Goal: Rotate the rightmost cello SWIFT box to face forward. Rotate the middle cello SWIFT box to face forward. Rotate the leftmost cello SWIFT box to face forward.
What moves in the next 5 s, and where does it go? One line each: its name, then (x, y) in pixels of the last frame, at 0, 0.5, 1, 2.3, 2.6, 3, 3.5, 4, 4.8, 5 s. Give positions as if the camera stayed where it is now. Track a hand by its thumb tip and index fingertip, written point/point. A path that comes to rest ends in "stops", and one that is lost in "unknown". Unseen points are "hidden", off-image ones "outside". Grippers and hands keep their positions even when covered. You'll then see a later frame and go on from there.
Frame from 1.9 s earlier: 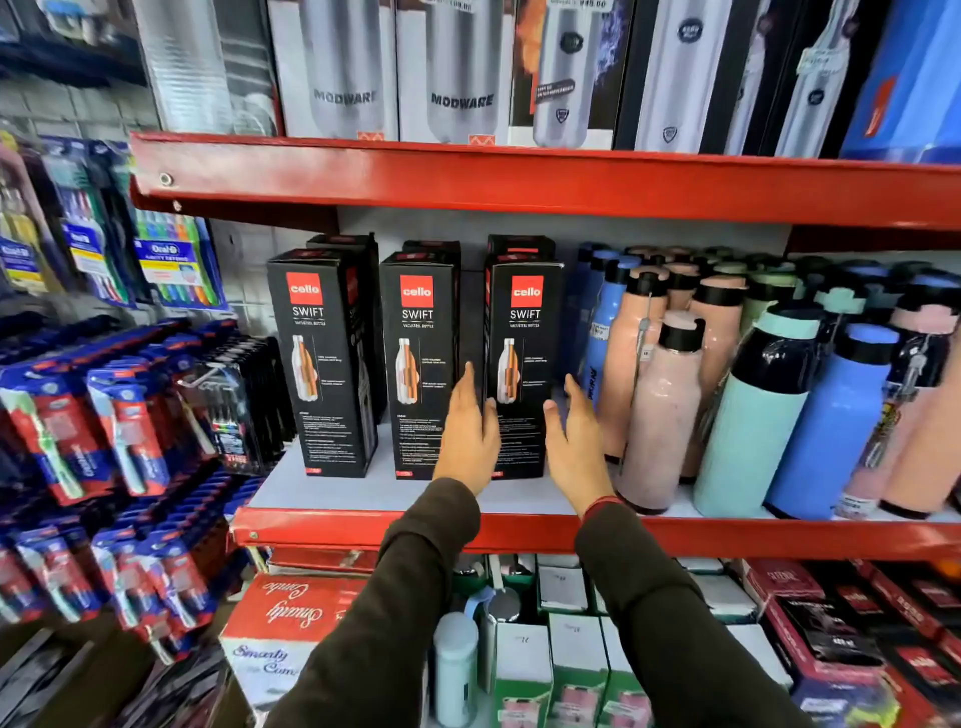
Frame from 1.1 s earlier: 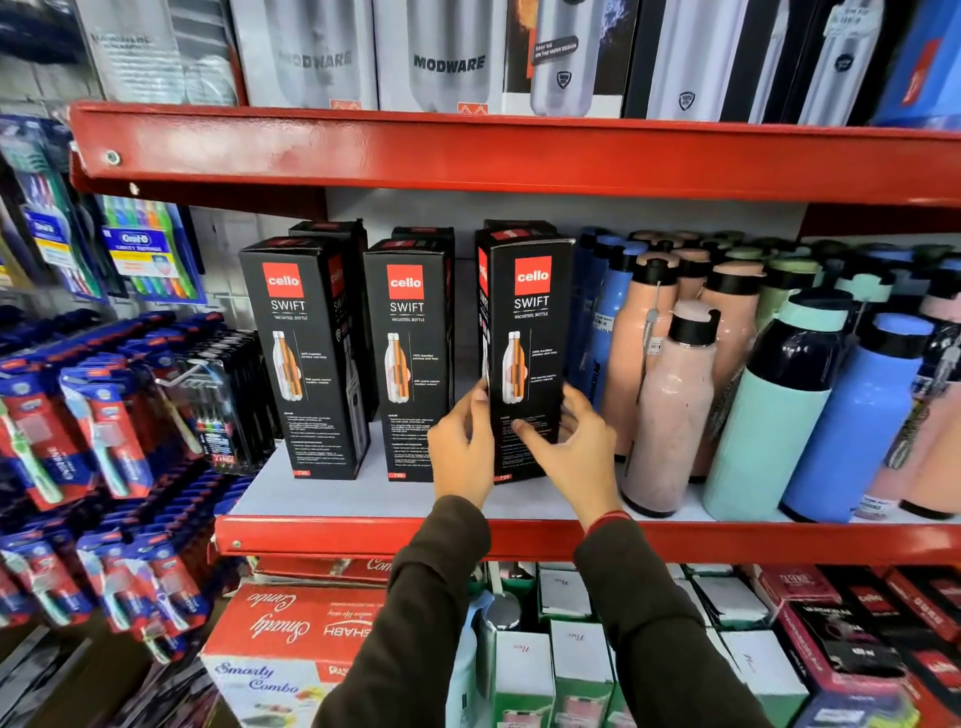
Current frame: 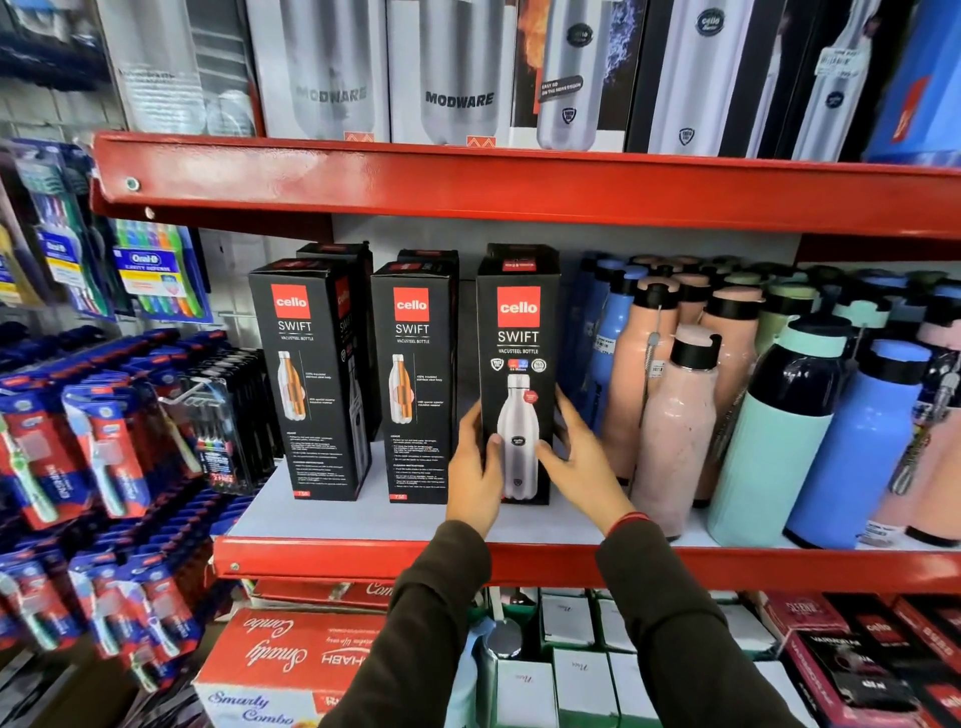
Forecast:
black cello SWIFT bottle box: (416, 386) (416, 386) (416, 386) (430, 376) (410, 368) (416, 364) (419, 380) stops
left hand: (495, 437)/(481, 400) (497, 443)/(488, 402) (486, 451)/(475, 415) (360, 450)/(387, 424) (365, 432)/(369, 403) (378, 433)/(374, 401) (382, 450)/(376, 415) (386, 454)/(380, 417) (285, 429)/(263, 395) (286, 431)/(290, 407)
right hand: (537, 445)/(549, 384) (545, 449)/(551, 389) (556, 443)/(559, 409) (391, 464)/(452, 413) (383, 464)/(432, 398) (418, 455)/(460, 384) (440, 458)/(453, 401) (438, 460)/(455, 417) (322, 459)/(355, 414) (326, 464)/(358, 423)

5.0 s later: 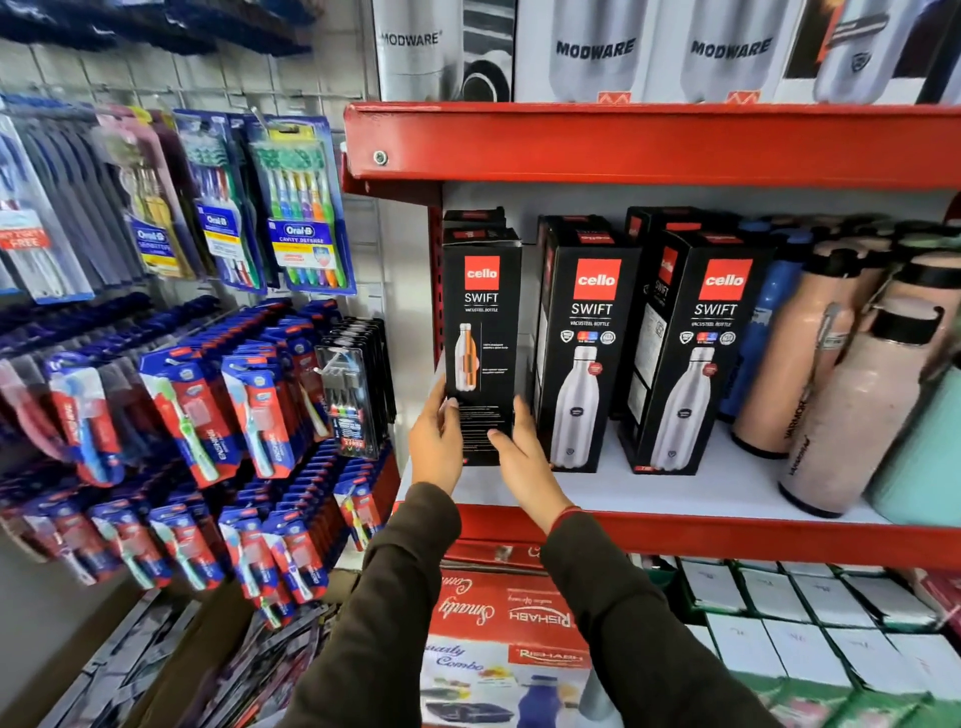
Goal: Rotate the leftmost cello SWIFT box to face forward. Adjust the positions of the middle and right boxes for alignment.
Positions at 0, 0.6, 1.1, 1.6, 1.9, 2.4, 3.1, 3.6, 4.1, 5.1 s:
black cello SWIFT bottle box: (583, 356) (583, 356) (583, 356) (583, 356) (583, 356) (583, 356) (583, 356) (583, 356) (578, 359) (593, 381)
black cello SWIFT bottle box: (480, 350) (480, 348) (470, 347) (471, 353) (471, 354) (464, 375) stops
left hand: (452, 402)/(447, 379) (413, 397)/(441, 389) (430, 404)/(437, 380) (438, 409)/(443, 386) (438, 404)/(442, 394) (431, 428)/(434, 416) (421, 452)/(411, 426) (573, 414)/(554, 370) (546, 397)/(541, 389) (559, 440)/(548, 427)
right hand: (492, 435)/(513, 394) (452, 432)/(504, 385) (473, 427)/(509, 365) (492, 430)/(506, 366) (484, 411)/(498, 381) (490, 430)/(494, 410) (541, 441)/(540, 420) (616, 411)/(626, 389) (607, 406)/(597, 404) (630, 450)/(619, 441)

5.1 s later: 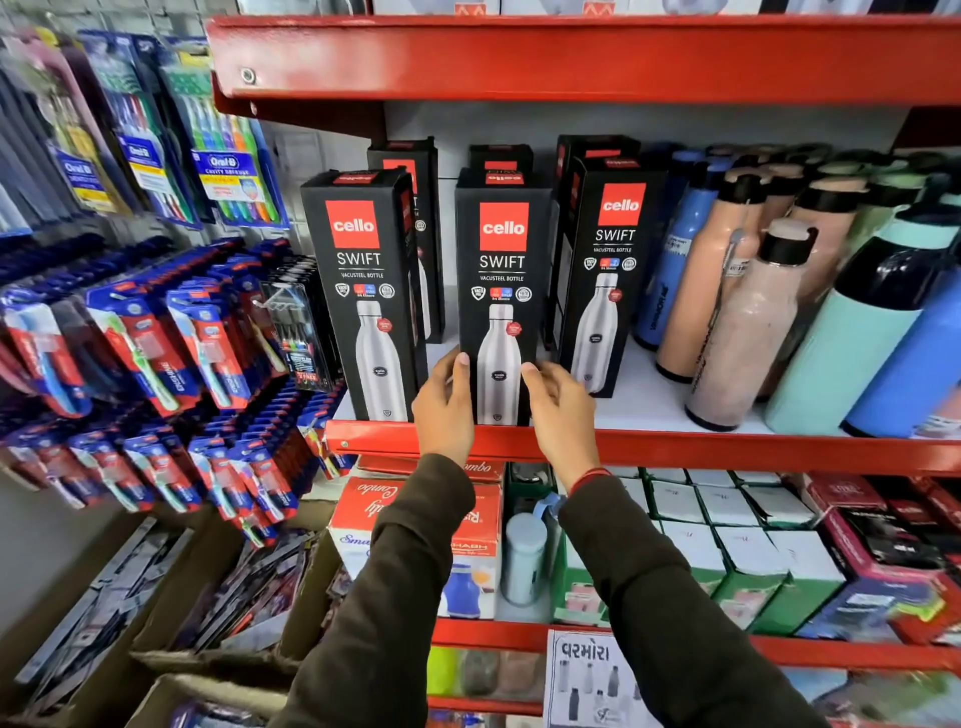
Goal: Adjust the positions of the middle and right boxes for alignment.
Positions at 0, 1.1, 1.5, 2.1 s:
black cello SWIFT bottle box: (604, 282) (598, 284) (610, 300) (621, 310)
left hand: (462, 358)/(460, 349) (567, 333)/(556, 324) (575, 352)/(570, 341) (585, 371)/(578, 357)
right hand: (528, 367)/(524, 361) (623, 339)/(616, 334) (638, 359)/(627, 352) (653, 382)/(641, 368)

